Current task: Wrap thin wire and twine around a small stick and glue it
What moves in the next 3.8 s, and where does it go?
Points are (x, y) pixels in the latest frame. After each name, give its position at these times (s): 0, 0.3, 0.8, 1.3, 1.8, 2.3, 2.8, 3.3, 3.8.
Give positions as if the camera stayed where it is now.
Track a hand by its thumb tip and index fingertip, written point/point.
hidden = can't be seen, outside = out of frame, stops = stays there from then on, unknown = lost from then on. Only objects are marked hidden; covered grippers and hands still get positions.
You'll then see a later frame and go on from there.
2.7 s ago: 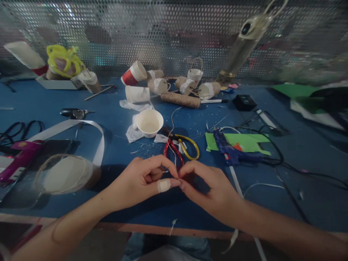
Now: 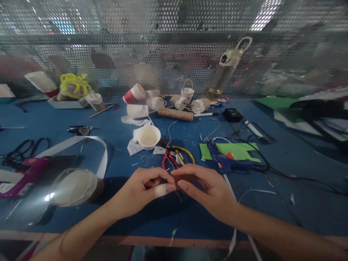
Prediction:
thin wire stick with twine: (175, 186) (174, 183) (174, 182) (173, 181) (171, 182) (174, 181) (167, 184) (167, 182) (167, 181)
left hand: (175, 187)/(172, 190) (175, 185)/(172, 189) (171, 188)/(170, 192) (172, 182)/(170, 186) (176, 187)/(171, 192) (175, 185)/(172, 195) (170, 179)/(171, 194) stops
right hand: (178, 183)/(171, 177) (180, 183)/(174, 183) (180, 181)/(177, 185) (184, 178)/(178, 180) (177, 184)/(175, 186) (181, 179)/(181, 182) (238, 163)/(227, 153) (236, 163)/(233, 162) unknown

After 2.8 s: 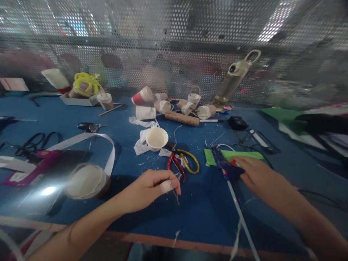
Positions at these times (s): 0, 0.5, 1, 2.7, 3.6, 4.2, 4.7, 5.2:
thin wire stick with twine: (175, 186) (175, 184) (175, 183) (172, 164) (173, 169) stops
blue hot glue gun: (228, 166) (233, 168) hidden (225, 175) (227, 178) (227, 179) (226, 180) (225, 175)
left hand: (179, 181)/(178, 196) (178, 180)/(178, 194) (178, 181)/(178, 194) (172, 167)/(172, 183) (173, 171)/(175, 189) stops
right hand: (243, 171)/(232, 160) (241, 171)/(239, 169) unknown

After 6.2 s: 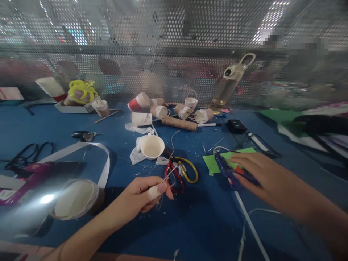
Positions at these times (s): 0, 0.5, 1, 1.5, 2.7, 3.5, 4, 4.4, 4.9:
thin wire stick with twine: (167, 178) (166, 178) (168, 177) (171, 171) (175, 174) (177, 182) (176, 182) (177, 183) (179, 186)
left hand: (167, 183)/(169, 200) (165, 183)/(170, 195) (166, 185)/(175, 190) (159, 173)/(171, 183) (165, 180)/(169, 183) (167, 187)/(171, 192) (166, 186)/(171, 193) (168, 186)/(171, 193) (169, 189)/(173, 196)
right hand: (234, 175)/(224, 164) (161, 214)/(160, 187) (172, 197)/(177, 201) (184, 185)/(186, 190) (183, 187)/(182, 190) (185, 185)/(185, 189) (186, 183)/(185, 187) (184, 187)/(184, 187) (186, 185)/(189, 193)

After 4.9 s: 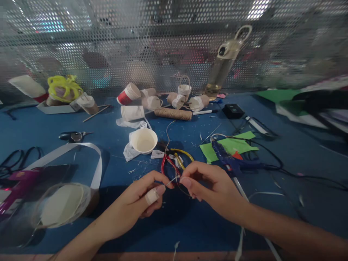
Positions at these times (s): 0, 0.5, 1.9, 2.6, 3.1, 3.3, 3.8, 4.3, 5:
thin wire stick with twine: (173, 180) (173, 180) (173, 182) (173, 184) (173, 187) (174, 188) (173, 187) stops
left hand: (162, 185)/(168, 190) (163, 184)/(170, 191) (163, 185)/(169, 193) (162, 187)/(170, 194) (165, 188)/(172, 197) (166, 190)/(171, 198) (166, 189)/(171, 195) stops
right hand: (180, 179)/(184, 186) (180, 178)/(184, 188) (184, 181)/(179, 177) (184, 184)/(180, 183) (179, 190)/(182, 185) (178, 191)/(183, 186) (181, 185)/(184, 186) (182, 183)/(180, 182) (182, 183)/(179, 184)

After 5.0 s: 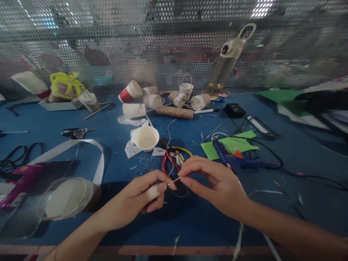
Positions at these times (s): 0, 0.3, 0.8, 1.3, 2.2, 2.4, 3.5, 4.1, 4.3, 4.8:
thin wire stick with twine: (173, 181) (173, 182) (174, 182) (174, 182) (174, 182) (174, 182) (174, 183) (175, 184) (176, 184) (176, 188)
left hand: (164, 182)/(172, 190) (164, 182)/(171, 191) (164, 183)/(172, 192) (165, 183)/(172, 192) (164, 184)/(171, 192) (164, 184)/(171, 192) (165, 183)/(172, 193) (165, 182)/(173, 194) (165, 183)/(173, 194) (170, 188)/(169, 194)
right hand: (184, 179)/(181, 179) (183, 179)/(181, 176) (184, 180)/(183, 178) (184, 179)/(182, 179) (180, 182)/(182, 180) (180, 183)/(183, 180) (182, 179)/(183, 179) (183, 181)/(183, 181) (182, 185)/(185, 182) (179, 188)/(185, 188)

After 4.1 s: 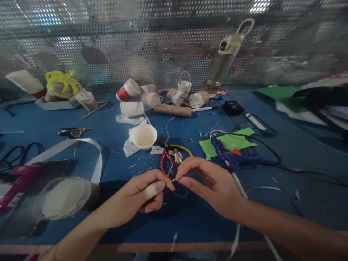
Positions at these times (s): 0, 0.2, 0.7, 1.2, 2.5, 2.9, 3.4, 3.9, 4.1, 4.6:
thin wire stick with twine: (172, 181) (173, 181) (174, 185) (173, 185) (172, 184) (174, 189) (173, 186) (174, 185) (174, 186) (175, 181)
left hand: (163, 180)/(171, 191) (163, 181)/(170, 192) (167, 185)/(167, 192) (166, 184)/(165, 194) (167, 184)/(166, 194) (170, 189)/(168, 199) (170, 189)/(169, 193) (168, 184)/(164, 195) (167, 186)/(165, 197) (171, 188)/(167, 192)
right hand: (180, 179)/(181, 178) (179, 183)/(182, 179) (176, 186)/(182, 185) (176, 187)/(181, 181) (175, 186)/(176, 182) (176, 188)/(178, 188) (178, 185)/(184, 186) (178, 185)/(177, 178) (178, 186)/(179, 186) (182, 181)/(186, 182)

